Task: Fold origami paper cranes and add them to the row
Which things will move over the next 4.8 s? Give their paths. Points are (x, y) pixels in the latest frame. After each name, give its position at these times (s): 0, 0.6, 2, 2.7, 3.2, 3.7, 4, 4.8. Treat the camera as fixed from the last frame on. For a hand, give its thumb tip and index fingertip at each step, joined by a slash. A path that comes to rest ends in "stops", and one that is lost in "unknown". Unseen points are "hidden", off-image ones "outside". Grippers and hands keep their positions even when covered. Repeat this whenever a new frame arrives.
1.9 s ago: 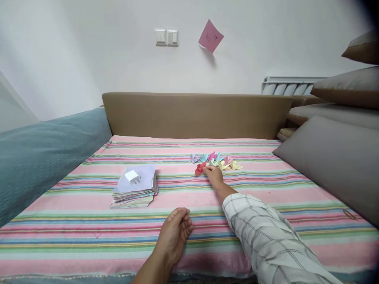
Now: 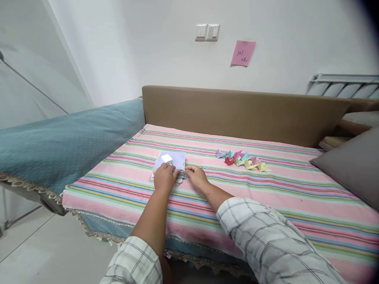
pale green paper sheet: hidden (180, 167) (182, 164) (191, 160) (213, 182) (230, 193) (233, 198) (232, 199)
left hand: (178, 170)/(175, 167) (174, 167)/(174, 167) (179, 170)/(179, 166) (175, 168)/(176, 164) (178, 167)/(178, 164) (229, 216)/(226, 197) (219, 204)/(219, 204) (215, 205)/(222, 201)
right hand: (187, 171)/(183, 169) (182, 165)/(179, 170) (181, 165)/(183, 168) (197, 163)/(196, 161) (223, 180)/(223, 178) (242, 203)/(248, 195) (251, 214)/(253, 206) (254, 215)/(247, 198)

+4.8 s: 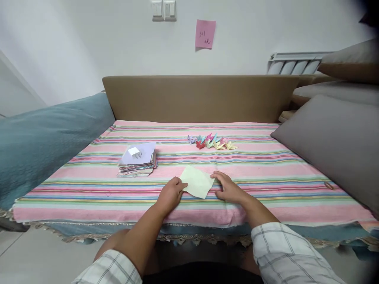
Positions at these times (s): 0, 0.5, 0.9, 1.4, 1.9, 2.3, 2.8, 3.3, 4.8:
left hand: (182, 190)/(189, 185) (180, 189)/(186, 186) (180, 186)/(178, 188) (179, 184)/(175, 189) (178, 185)/(174, 189) (206, 210)/(206, 195) (209, 219)/(209, 196) (207, 217)/(210, 195) (207, 217)/(205, 188)
right hand: (216, 191)/(211, 178) (212, 191)/(206, 184) (214, 187)/(210, 186) (214, 183)/(215, 189) (212, 182)/(215, 187) (212, 182)/(214, 187) (213, 181)/(212, 175) (199, 202)/(197, 182) (213, 182)/(214, 187)

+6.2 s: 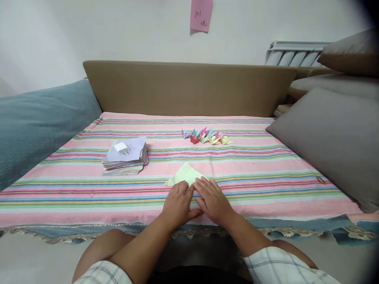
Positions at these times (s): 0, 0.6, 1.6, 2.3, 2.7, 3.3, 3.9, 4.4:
pale green paper sheet: (187, 175) (186, 177) (187, 175) (187, 178) (187, 177) (189, 177) (187, 176) (186, 184)
left hand: (199, 210)/(196, 187) (189, 213)/(181, 186) (195, 209)/(197, 190) (180, 197)/(176, 189) (170, 185)/(167, 184) (171, 186)/(171, 182) (167, 186)/(171, 185) (171, 192)/(175, 186)
right hand: (199, 197)/(193, 184) (194, 200)/(191, 186) (194, 199)/(191, 187) (202, 190)/(200, 187) (207, 185)/(209, 188) (206, 185)/(207, 181) (209, 187)/(204, 188) (209, 192)/(202, 195)

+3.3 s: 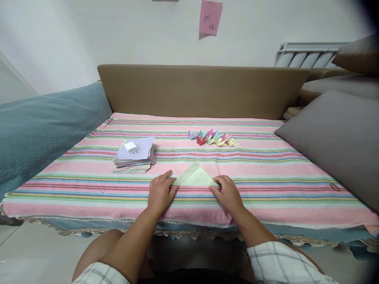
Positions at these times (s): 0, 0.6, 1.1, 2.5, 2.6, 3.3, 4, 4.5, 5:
pale green paper sheet: (195, 177) (193, 176) (192, 184) (193, 186) (194, 184) (193, 178) stops
left hand: (177, 186)/(177, 181) (174, 185)/(177, 184) (177, 191)/(181, 185) (179, 195)/(182, 191) (177, 193)/(181, 187) (175, 183)/(171, 189) (200, 210)/(200, 188) (202, 214)/(201, 191) (202, 214)/(201, 191)
right hand: (212, 186)/(213, 182) (215, 188)/(210, 189) (215, 193)/(208, 195) (213, 192)/(207, 188) (213, 192)/(207, 188) (212, 183)/(213, 188) (211, 183)/(215, 189) (211, 183)/(215, 189) (202, 193)/(200, 184)

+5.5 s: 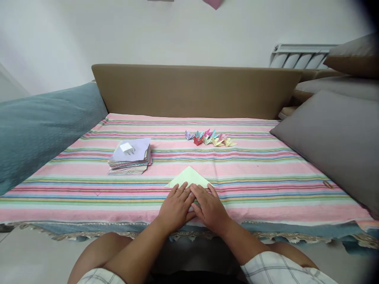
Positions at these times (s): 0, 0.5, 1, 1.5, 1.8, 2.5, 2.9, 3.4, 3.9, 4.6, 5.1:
left hand: (196, 212)/(198, 192) (198, 214)/(198, 192) (199, 214)/(199, 192) (199, 213)/(198, 189) (199, 213)/(199, 188) (194, 212)/(191, 189) (186, 208)/(182, 188) (172, 197)/(170, 189) (168, 190)/(166, 190) (171, 188)/(171, 180) (170, 188)/(171, 185)
right hand: (194, 204)/(190, 187) (197, 200)/(194, 185) (206, 194)/(203, 182) (204, 196)/(202, 189) (205, 196)/(201, 188) (204, 196)/(201, 188) (205, 196)/(201, 188) (205, 196)/(201, 189) (205, 195)/(202, 190) (207, 189)/(207, 180) (210, 188)/(208, 186)

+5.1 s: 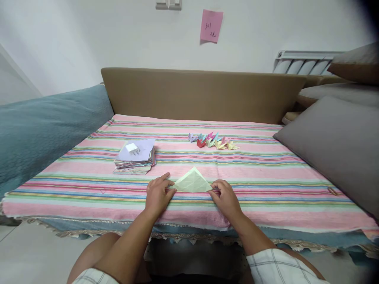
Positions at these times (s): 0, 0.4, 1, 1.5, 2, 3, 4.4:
pale green paper sheet: (193, 182) (193, 186) (194, 191) (198, 187) (193, 188) (192, 191) (192, 181)
left hand: (173, 189)/(174, 186) (172, 188)/(174, 190) (177, 195)/(183, 189) (187, 200)/(190, 201) (172, 189)/(178, 189) (174, 198)/(175, 187) (172, 188)/(168, 192)
right hand: (212, 190)/(211, 188) (216, 195)/(208, 189) (210, 189)/(210, 191) (212, 190)/(208, 182) (204, 210)/(205, 195) (213, 196)/(208, 191) (212, 187)/(213, 191)

